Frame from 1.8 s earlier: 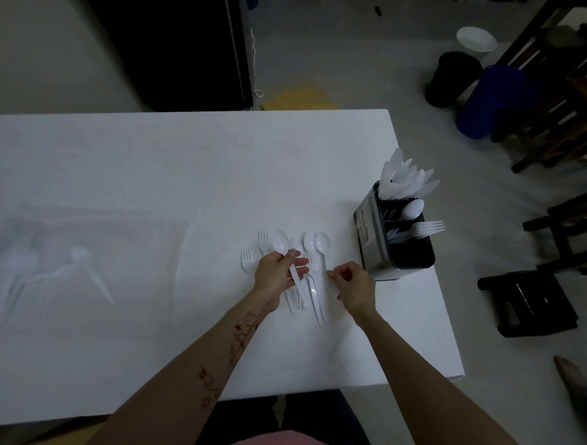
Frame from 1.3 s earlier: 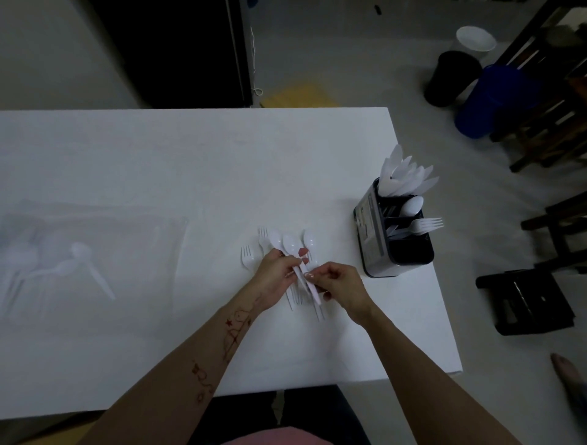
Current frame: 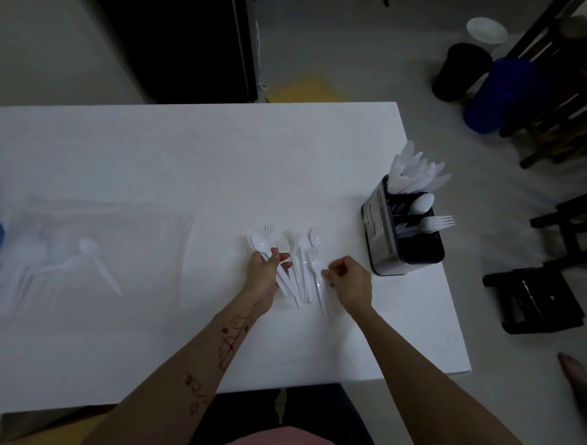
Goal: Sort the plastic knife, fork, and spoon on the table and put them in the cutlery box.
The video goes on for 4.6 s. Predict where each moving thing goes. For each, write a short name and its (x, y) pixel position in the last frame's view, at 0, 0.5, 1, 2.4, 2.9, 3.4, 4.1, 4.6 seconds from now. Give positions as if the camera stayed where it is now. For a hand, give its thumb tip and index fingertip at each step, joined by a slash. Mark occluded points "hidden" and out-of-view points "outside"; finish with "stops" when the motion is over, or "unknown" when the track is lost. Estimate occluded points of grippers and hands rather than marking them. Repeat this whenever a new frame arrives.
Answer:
bunch of white plastic spoons: (273, 264) (278, 264) (275, 267) (265, 268) (266, 270) (266, 273) (266, 273) (258, 273)
white plastic spoon: (305, 257) (305, 257) (305, 257) (305, 257) (305, 257) (303, 257) (303, 257) (261, 278)
white plastic fork: (316, 248) (330, 243) hidden (343, 263) stops
white plastic fork: (317, 275) (317, 275) (316, 270) hidden hidden (326, 259) stops
left hand: (278, 251)/(281, 251) (285, 254)/(286, 256) (279, 254)/(281, 253) (269, 257)/(273, 257) (269, 263)/(274, 262) stops
right hand: (323, 271)/(330, 269) (337, 259)/(337, 262) (313, 280)/(332, 274) (307, 277)/(317, 279) (312, 276)/(319, 279) (309, 277)/(319, 279) (315, 275)/(319, 274) (282, 282)/(285, 282)

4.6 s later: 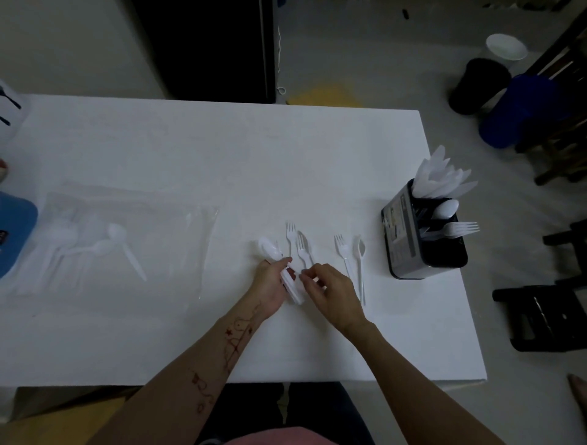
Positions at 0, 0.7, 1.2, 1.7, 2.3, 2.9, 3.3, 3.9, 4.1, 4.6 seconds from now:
bunch of white plastic spoons: (281, 268) (255, 277) (281, 258) (439, 176) (439, 200) (429, 208) (431, 204) (430, 206) (426, 207) (438, 208)
white plastic fork: (307, 250) (327, 256) stops
white plastic fork: (292, 241) (292, 241) (327, 252) hidden hidden hidden hidden hidden hidden (333, 253)
left hand: (291, 261)/(295, 260) (254, 268)/(261, 268) (285, 255)/(293, 251) (445, 187)/(450, 183) (458, 206)/(449, 204) (429, 218)/(438, 201) (430, 157)/(426, 144) (414, 176)/(421, 169) (384, 189)/(389, 181) (312, 259)/(322, 254)
right hand: (305, 277)/(307, 278) (337, 266)/(340, 274) (336, 257)/(343, 252) (473, 166)/(474, 155) (470, 191)/(467, 181) (461, 203)/(453, 191) (460, 198)/(453, 184) (459, 203)/(451, 188) (441, 207)/(434, 193) (359, 278)/(367, 277)

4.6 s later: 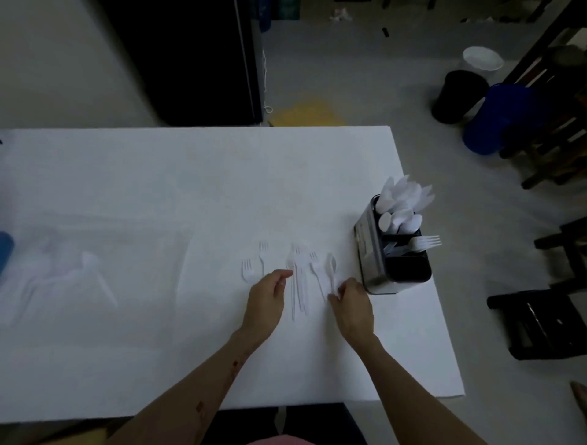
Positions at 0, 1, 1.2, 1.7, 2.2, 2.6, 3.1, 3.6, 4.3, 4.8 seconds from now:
white plastic fork: (332, 275) (331, 274) (332, 271) (289, 293) hidden hidden hidden hidden hidden hidden
white plastic fork: (318, 276) (318, 276) (318, 276) (319, 272) (323, 278) (294, 291) hidden hidden hidden hidden
white plastic fork: hidden hidden hidden hidden hidden hidden (296, 270) (297, 269) (300, 269) (272, 292)
bunch of white plastic forks: hidden (282, 301) (284, 301) (290, 295) (290, 296) (288, 294) (271, 300) (277, 294) (266, 297) (268, 292)
left hand: (280, 279)/(291, 273) (279, 281)/(288, 283) (284, 279)/(292, 282) (288, 280)/(295, 279) (290, 286)/(295, 282) (287, 286)/(293, 284) (269, 291)/(275, 287) (277, 284)/(285, 284) (264, 287)/(271, 283) (270, 284)/(278, 282)
right hand: (332, 295)/(340, 293) (333, 293)/(342, 293) (333, 285)/(340, 287) (317, 285)/(323, 288) (333, 296)/(340, 297) (306, 307)/(311, 311) (302, 292)/(312, 292) (300, 293)/(301, 295) (305, 287)/(313, 287) (291, 299)/(289, 296)

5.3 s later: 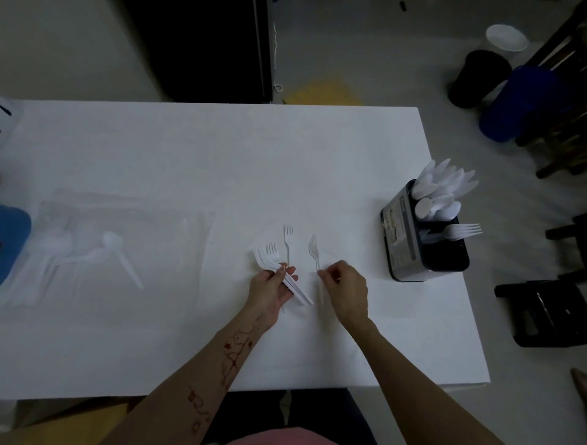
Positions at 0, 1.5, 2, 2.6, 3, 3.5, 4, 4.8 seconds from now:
white plastic fork: (289, 246) (289, 246) (289, 246) (278, 266) (276, 261) (299, 271) hidden hidden
white plastic fork: (273, 255) (279, 255) (253, 283) hidden hidden hidden hidden hidden
bunch of white plastic forks: (285, 278) (254, 280) (252, 281) (246, 280) (254, 279) (293, 272) (379, 207) (445, 216)
left hand: (285, 270)/(289, 267) (256, 275)/(258, 269) (255, 275)/(258, 270) (252, 277)/(251, 272) (259, 275)/(259, 270) (298, 268)/(302, 263) (396, 218)/(402, 208) (458, 222)/(460, 206)
right hand: (321, 272)/(325, 275) (288, 273)/(292, 272) (272, 289)/(266, 286) (292, 286)/(294, 286) (289, 280)/(290, 281) (315, 285)/(312, 277) (435, 233)/(430, 225) (473, 223)/(474, 215)

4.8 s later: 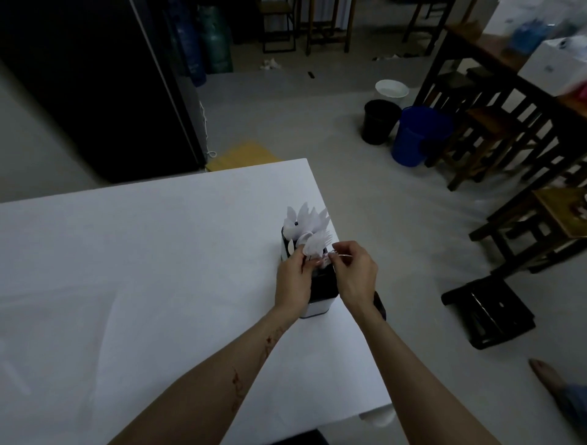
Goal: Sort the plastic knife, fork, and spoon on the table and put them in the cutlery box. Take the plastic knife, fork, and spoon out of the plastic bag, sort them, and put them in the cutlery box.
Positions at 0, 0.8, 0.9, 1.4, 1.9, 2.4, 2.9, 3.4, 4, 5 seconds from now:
bunch of white plastic forks: (317, 250) (324, 263) stops
clear plastic bag: (50, 358) (50, 358) (50, 358) (50, 358) (50, 358) (73, 348) (193, 326) (183, 315) (182, 312) (169, 324)
left hand: (316, 256)/(317, 241) (321, 278)/(317, 249) (319, 282)/(312, 250) (150, 327)/(142, 311) (73, 394)/(70, 369) (72, 398)/(86, 374) (72, 351)/(46, 351) (41, 326)/(45, 329) (29, 300)/(21, 318) (12, 303)/(25, 312)
right hand: (333, 253)/(334, 246) (343, 253)/(334, 242) (340, 253)/(332, 241) (202, 291)/(191, 276) (93, 376)/(109, 361) (114, 353)/(113, 361) (228, 318)/(235, 314) (219, 320)/(222, 320) (222, 321)/(222, 323) (209, 324)/(213, 324)

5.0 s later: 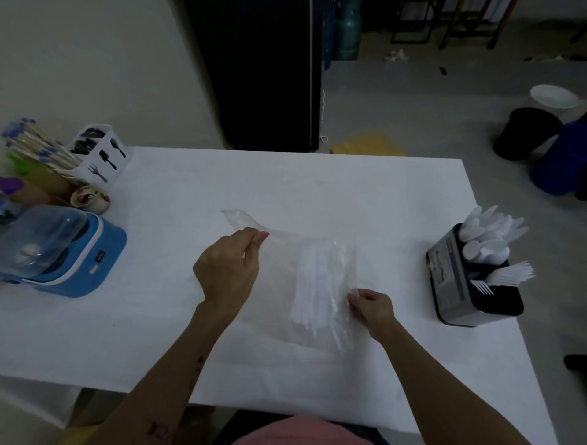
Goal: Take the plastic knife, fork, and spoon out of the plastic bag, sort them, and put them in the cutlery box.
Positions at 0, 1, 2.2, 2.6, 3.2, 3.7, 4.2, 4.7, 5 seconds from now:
clear plastic bag: (289, 284) (278, 299) (283, 297) (282, 297) (290, 290) (280, 290) (272, 290) (271, 293) (267, 294)
handful of mixed white plastic cutlery: hidden hidden (337, 285) (337, 285) (337, 285) (353, 284) (349, 287) (360, 286) (369, 293)
left hand: (258, 229)/(254, 239) (356, 277)/(348, 286) (297, 269)/(299, 276) (285, 283)/(255, 253) (281, 244)/(280, 252) (269, 248)/(260, 255) (315, 312)/(306, 293) (297, 314)/(298, 290) (292, 307)/(286, 294)
right hand: (351, 297)/(353, 298) (345, 301)/(350, 301) (357, 291)/(365, 295) (350, 296)/(352, 308) (370, 304)/(357, 304) (335, 293)/(355, 307) (333, 296)/(360, 298) (355, 303)/(374, 302) (369, 313)/(384, 320)

